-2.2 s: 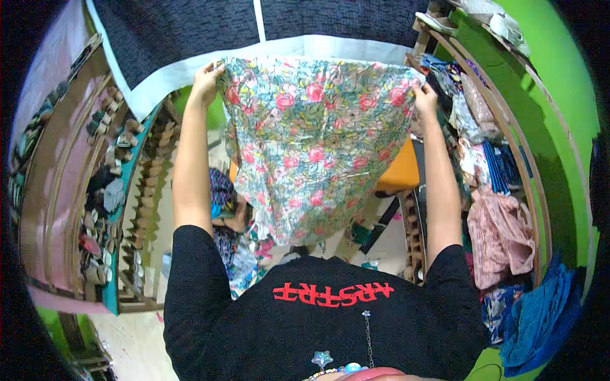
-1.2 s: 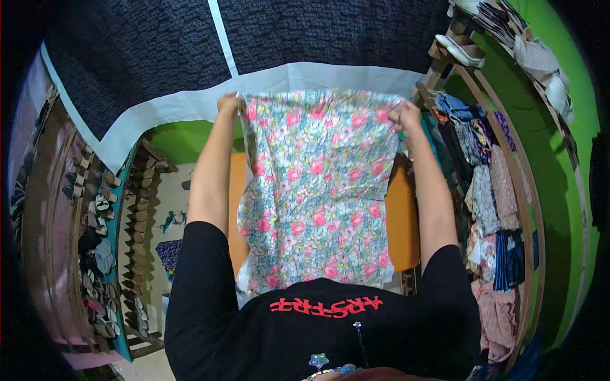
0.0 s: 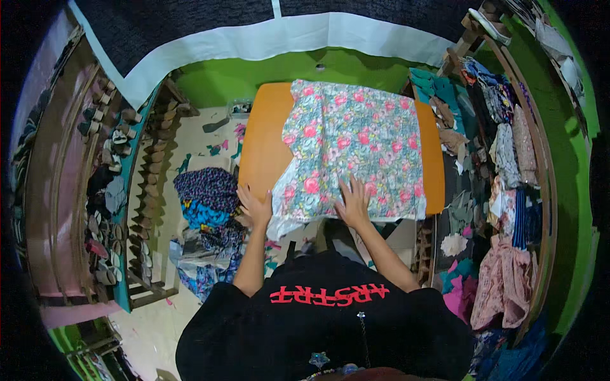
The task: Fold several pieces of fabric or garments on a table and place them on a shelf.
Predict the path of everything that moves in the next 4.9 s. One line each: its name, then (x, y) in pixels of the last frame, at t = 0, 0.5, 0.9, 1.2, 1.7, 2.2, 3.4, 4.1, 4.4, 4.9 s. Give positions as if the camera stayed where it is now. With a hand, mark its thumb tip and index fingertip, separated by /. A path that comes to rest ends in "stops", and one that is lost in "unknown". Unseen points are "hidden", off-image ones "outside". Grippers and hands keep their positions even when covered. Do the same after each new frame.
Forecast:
light floral fabric with pink roses: (351, 152) (350, 157) (361, 162) (365, 155) (364, 155) (367, 152) (351, 178) (352, 157) (355, 160) (359, 156)
left hand: (270, 193)/(246, 184) (255, 215)/(259, 213) (322, 169)/(326, 165) (344, 195)/(352, 190) (311, 203)/(326, 188) (315, 177)/(319, 168) (292, 214)/(294, 198) (313, 122)/(310, 121) (315, 128)/(306, 117) (315, 120)/(300, 107)
right hand: (337, 203)/(343, 182) (321, 217)/(315, 194) (318, 216)/(315, 203) (354, 227)/(358, 215) (395, 220)/(390, 199) (402, 204)/(398, 196) (397, 226)/(400, 228) (410, 139)/(412, 135) (404, 151)/(406, 146) (406, 147)/(416, 136)

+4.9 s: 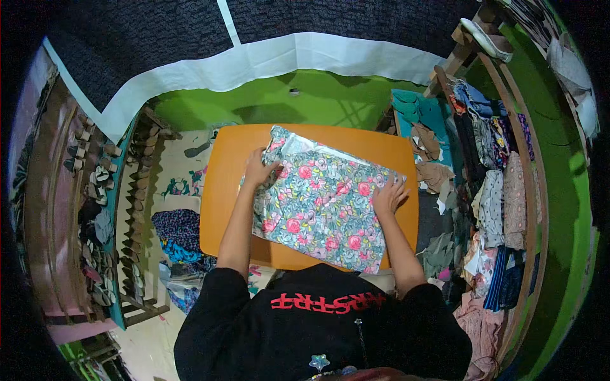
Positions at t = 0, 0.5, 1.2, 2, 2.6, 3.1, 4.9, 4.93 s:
light floral fabric with pink roses: (324, 203) (323, 199) (320, 201) (321, 197) (325, 202) (327, 205) (358, 207) (359, 206)
left hand: (277, 166)/(262, 150) (266, 210)/(246, 206) (251, 205)/(257, 209) (271, 169)/(274, 147) (269, 196)/(265, 188) (269, 198)/(266, 201) (334, 212)/(319, 199) (335, 213)/(319, 200)
right hand: (379, 189)/(390, 176) (310, 234)/(319, 213) (345, 249)/(333, 237) (362, 206)/(360, 196) (363, 194)/(368, 190) (301, 226)/(308, 204) (354, 224)/(363, 206) (353, 224)/(363, 205)

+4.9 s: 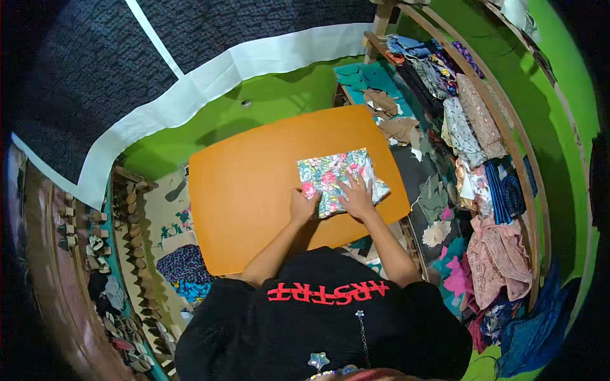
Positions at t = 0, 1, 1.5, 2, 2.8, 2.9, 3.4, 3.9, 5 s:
light floral fabric with pink roses: (339, 181) (350, 175) (344, 179) (321, 179) (393, 31) (402, 29) (422, 45) (412, 46) (410, 49)
left hand: (319, 194)/(302, 189) (363, 209)/(363, 183) (336, 177)/(325, 170) (305, 162)/(321, 168) (380, 39)/(370, 34) (386, 39)/(378, 32) (414, 50)/(419, 41) (426, 59)/(431, 52) (358, 109)/(360, 104)
right hand: (341, 200)/(343, 180) (362, 186)/(364, 182) (356, 189)/(360, 194) (339, 189)/(338, 187) (400, 39)/(394, 39) (405, 34)/(401, 34) (412, 52)/(416, 62) (404, 81)/(396, 78) (370, 118)/(367, 118)

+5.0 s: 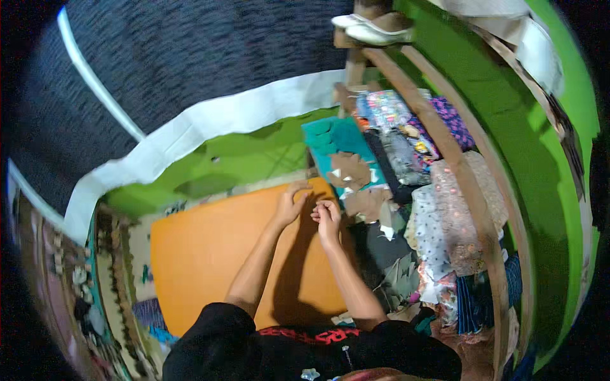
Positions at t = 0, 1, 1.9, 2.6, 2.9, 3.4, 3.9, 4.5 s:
dark fabric with purple and green print: (148, 312) (148, 312) (152, 313) (138, 317) (130, 320) (123, 341) (126, 360) (156, 344)
left hand: (306, 195)/(309, 188) (188, 353)/(190, 351) (179, 336)/(182, 334) (174, 329)/(174, 327) (165, 336)/(170, 331) (129, 359)/(127, 353) (113, 365)/(114, 363) (144, 325)/(124, 307)
right hand: (321, 204)/(318, 204) (196, 354)/(197, 352) (173, 314)/(170, 300) (133, 299)/(132, 295) (124, 300)/(122, 295) (115, 306)/(113, 299) (135, 323)/(129, 314) (173, 298)/(176, 292)

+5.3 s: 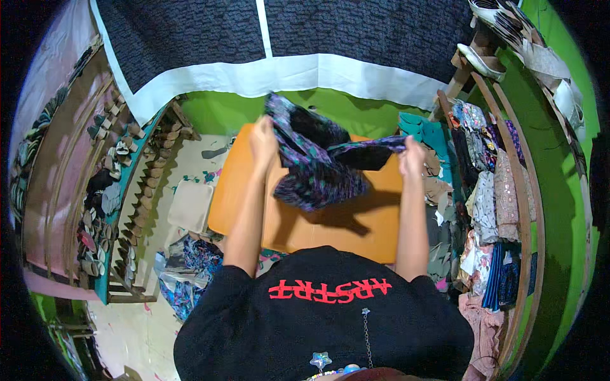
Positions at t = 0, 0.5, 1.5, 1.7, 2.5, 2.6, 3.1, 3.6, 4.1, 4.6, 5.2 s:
dark fabric with purple and green print: (319, 162) (336, 73) (294, 185) (291, 186) (305, 169) (308, 163) (302, 182) (303, 173) (304, 179) (300, 180) (298, 185)
left hand: (268, 118)/(270, 126) (212, 57)/(224, 53) (271, 214)/(267, 192) (259, 206)/(258, 194) (198, 138)/(202, 129) (206, 131)/(208, 120) (255, 190)/(238, 184) (252, 194)/(246, 193) (264, 186)/(262, 188) (286, 226)/(284, 222) (260, 219)/(260, 218)
right hand: (410, 136)/(408, 141) (483, 137)/(480, 133) (309, 222)/(312, 206) (316, 203)/(318, 200) (436, 156)/(434, 161) (435, 164)/(436, 167) (325, 202)/(327, 187) (346, 109)/(355, 101) (272, 185)/(274, 183) (275, 187)/(278, 187) (260, 199)/(262, 195)

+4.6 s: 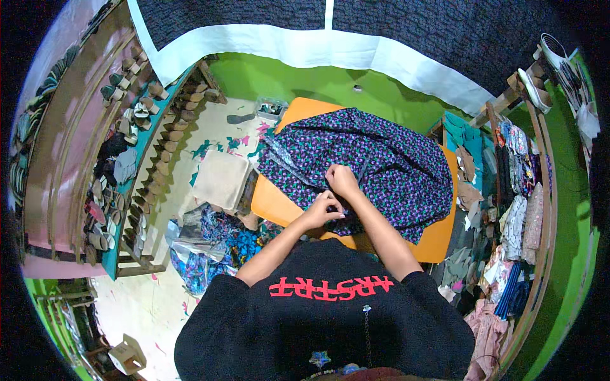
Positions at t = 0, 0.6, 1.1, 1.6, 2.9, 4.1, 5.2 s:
dark fabric with purple and green print: (360, 171) (354, 175) (364, 177) (349, 179) (360, 164) (349, 173) (349, 176)
left hand: (343, 219)/(340, 214) (310, 206)/(309, 204) (279, 168)/(272, 161) (256, 146)/(256, 144) (213, 126)/(225, 117) (328, 152)/(330, 150) (254, 141)/(242, 139)
right hand: (330, 173)/(333, 174) (311, 184)/(313, 179) (354, 156)/(354, 154) (424, 133)/(415, 135) (488, 151)/(482, 149) (375, 182)/(376, 173) (422, 226)/(428, 227)

